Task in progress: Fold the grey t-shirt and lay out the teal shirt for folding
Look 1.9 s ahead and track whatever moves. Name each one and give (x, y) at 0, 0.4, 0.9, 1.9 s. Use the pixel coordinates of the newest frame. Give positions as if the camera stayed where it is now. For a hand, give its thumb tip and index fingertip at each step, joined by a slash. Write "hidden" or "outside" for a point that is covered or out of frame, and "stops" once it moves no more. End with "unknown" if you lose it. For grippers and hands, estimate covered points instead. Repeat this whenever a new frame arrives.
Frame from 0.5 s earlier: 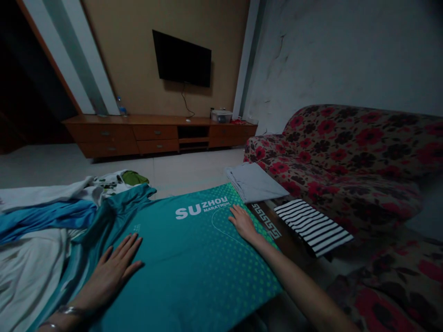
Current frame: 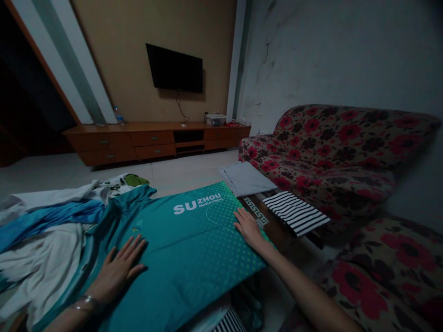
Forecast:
teal Suzhou Marathon t-shirt: (180, 249) (178, 249) (179, 251) (185, 259)
left hand: (143, 263)/(145, 241) (136, 281)/(140, 255) (139, 290)/(145, 262) outside
right hand: (235, 222)/(234, 212) (213, 216)/(213, 207) (215, 243)/(213, 229) (273, 271)/(270, 254)

